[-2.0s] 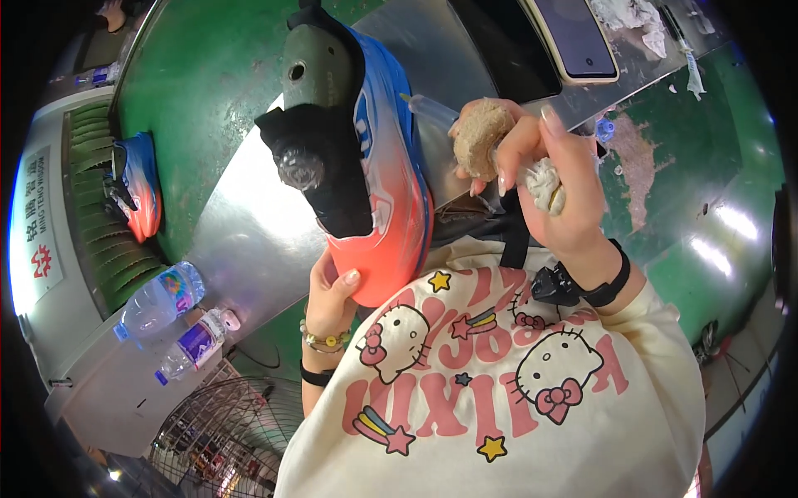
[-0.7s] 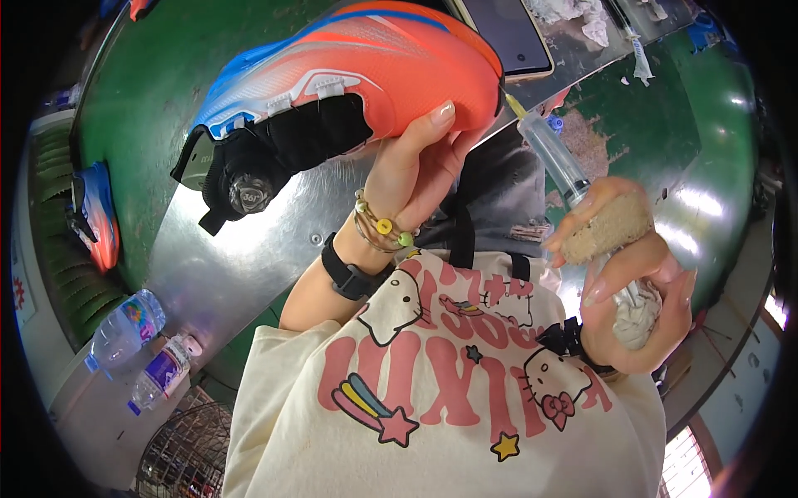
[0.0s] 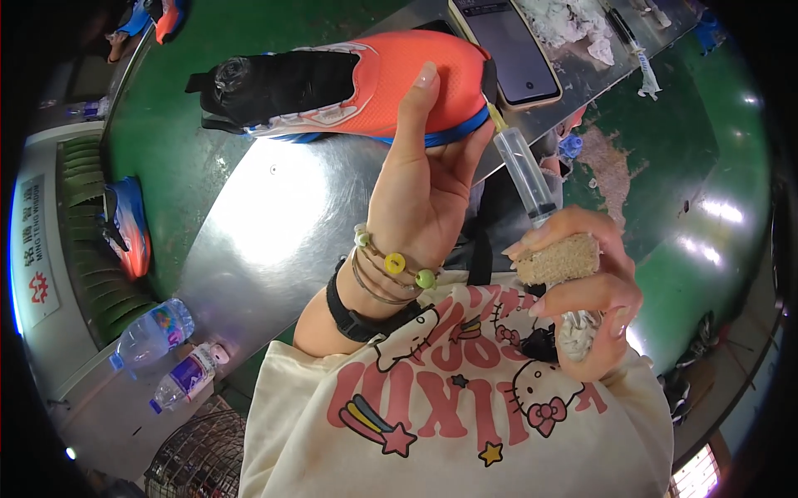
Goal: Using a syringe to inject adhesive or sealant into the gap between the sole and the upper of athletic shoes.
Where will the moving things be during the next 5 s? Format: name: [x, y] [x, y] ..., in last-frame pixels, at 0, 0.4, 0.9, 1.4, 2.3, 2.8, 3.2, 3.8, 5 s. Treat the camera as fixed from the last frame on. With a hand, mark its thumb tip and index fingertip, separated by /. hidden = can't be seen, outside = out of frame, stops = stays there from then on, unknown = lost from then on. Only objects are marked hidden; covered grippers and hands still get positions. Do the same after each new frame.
orange and blue athletic shoe: [355, 90] [339, 95] [280, 97] [134, 199] stops
clear syringe with beige pad and tissue wad: [531, 187] [522, 196] [605, 187] [597, 82] [604, 46] [588, 41] stops
left hand: [425, 77]/[454, 91] [417, 82]/[446, 93] [358, 82]/[393, 80] [149, 236]/[153, 231] [226, 236]/[228, 235] [272, 222]/[270, 216] [327, 95]/[320, 101] [301, 106]/[295, 101] [314, 162]/[281, 130]
right hand: [619, 310]/[541, 304] [590, 326]/[529, 312] [646, 394]/[574, 316] [646, 143]/[590, 147] [616, 74]/[577, 75] [589, 62]/[559, 66] [600, 69]/[566, 71] [609, 78]/[571, 79] [599, 67]/[570, 72]

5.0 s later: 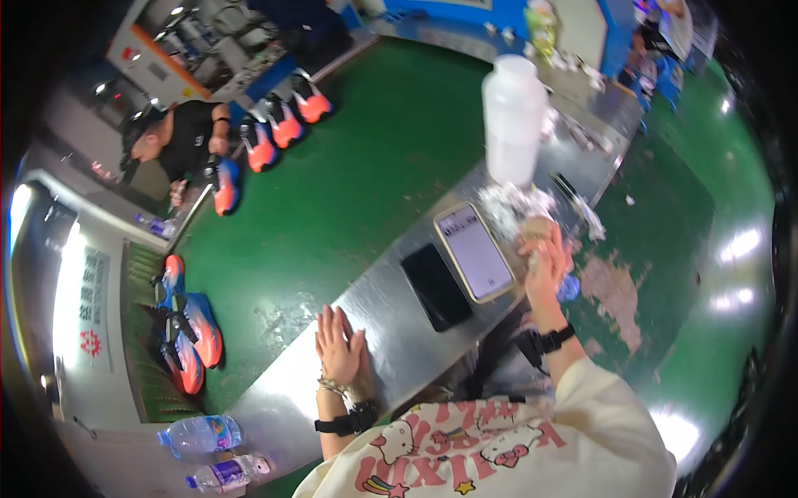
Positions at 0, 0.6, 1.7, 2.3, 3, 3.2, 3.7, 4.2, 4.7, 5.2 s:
orange and blue athletic shoe: hidden hidden hidden hidden hidden outside outside [430, 118] [360, 179] [329, 397]
clear syringe with beige pad and tissue wad: [534, 222] [532, 257] [539, 220] [538, 219] [537, 221] [542, 222] [541, 222] [544, 224] [537, 260] [528, 261]
right hand: [540, 245]/[525, 253] [552, 285]/[526, 295] [538, 241]/[535, 235] [537, 238]/[533, 234] [532, 245]/[530, 244] [529, 248]/[530, 246] [532, 262]/[528, 257] [533, 270]/[528, 262] [550, 308]/[537, 301] [557, 280]/[530, 294]

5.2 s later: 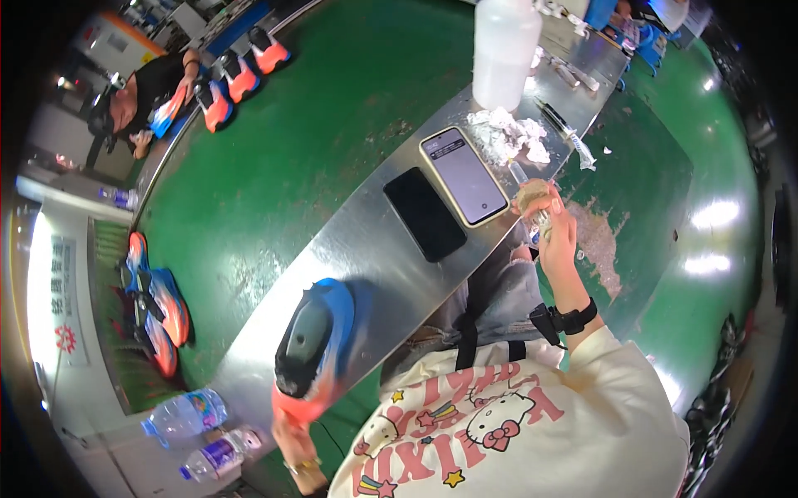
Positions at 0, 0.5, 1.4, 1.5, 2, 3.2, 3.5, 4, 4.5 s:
orange and blue athletic shoe: [314, 352] [320, 296] [320, 283] [317, 285] [295, 298] [307, 287] [321, 304] [348, 311] [361, 291]
clear syringe with beige pad and tissue wad: [524, 183] [481, 253] [422, 280] [418, 281] [384, 294] [384, 265] [380, 270] [401, 290] [475, 283]
left hand: [279, 415]/[285, 400] [292, 305]/[252, 235] [280, 303]/[236, 215] [269, 291]/[226, 216] [195, 253]/[199, 216] [228, 306]/[242, 311] [279, 374]/[293, 369] [371, 378]/[377, 346] [410, 312]/[422, 275]
right hand: [556, 203]/[527, 219] [662, 295]/[568, 356] [557, 279]/[522, 346] [544, 277]/[512, 344] [472, 274]/[450, 337] [437, 255]/[425, 300] [438, 254]/[418, 302] [474, 272]/[438, 289] [566, 274]/[543, 340]

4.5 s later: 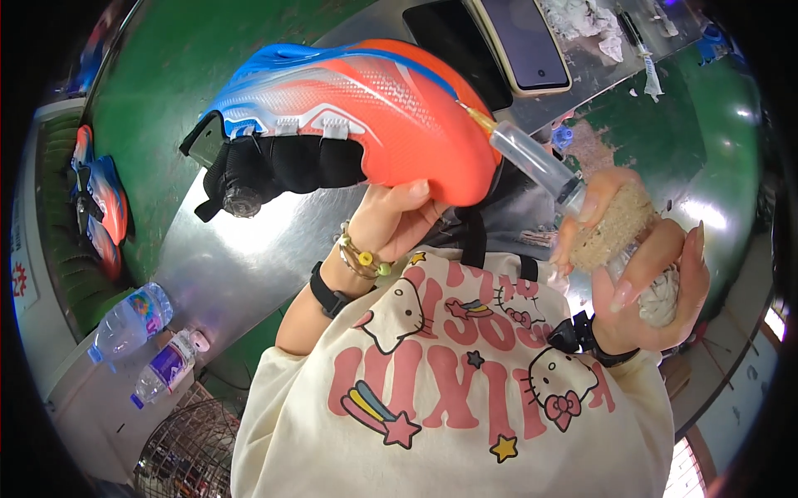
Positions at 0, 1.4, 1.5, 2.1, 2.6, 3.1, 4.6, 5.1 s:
orange and blue athletic shoe: [349, 124] [317, 29] [314, 30] [113, 163] [83, 205] stops
clear syringe with beige pad and tissue wad: [549, 172] [527, 142] [529, 144] [627, 77] [609, 47] [597, 33] stops
left hand: [409, 189]/[433, 137] [381, 27]/[418, 42] [381, 24]/[418, 39] [136, 205]/[141, 188] [245, 241]/[227, 222] [279, 239]/[246, 216] [274, 233]/[241, 213] [275, 234]/[243, 213]
right hand: [697, 224]/[633, 303] [631, 323]/[532, 291] [636, 338]/[537, 291] [652, 121]/[607, 124] [625, 81]/[588, 83] [591, 51]/[571, 53] stops

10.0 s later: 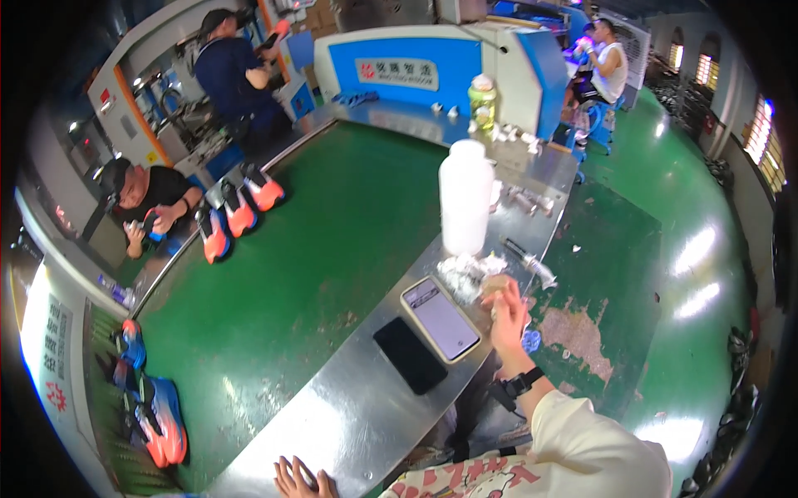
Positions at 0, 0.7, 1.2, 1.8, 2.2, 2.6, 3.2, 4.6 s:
orange and blue athletic shoe: [274, 37] [274, 37] [274, 37] [274, 37] [375, 168] [344, 189] [340, 479] [352, 414]
clear syringe with beige pad and tissue wad: [494, 279] [492, 276] [490, 308] [502, 321] [506, 320] [501, 319] [494, 313] [439, 405]
left hand: [324, 475]/[297, 460] [321, 476]/[293, 460] [316, 476]/[292, 459] [306, 264]/[315, 262] [373, 182]/[390, 193] [334, 212]/[331, 228] outside [346, 440]/[302, 377]
right hand: [497, 295]/[487, 304] [500, 294]/[489, 302] [505, 335]/[492, 344] [536, 347]/[511, 361] [552, 333]/[525, 355] [552, 338]/[523, 360] [517, 328]/[497, 345] [541, 373]/[520, 443]

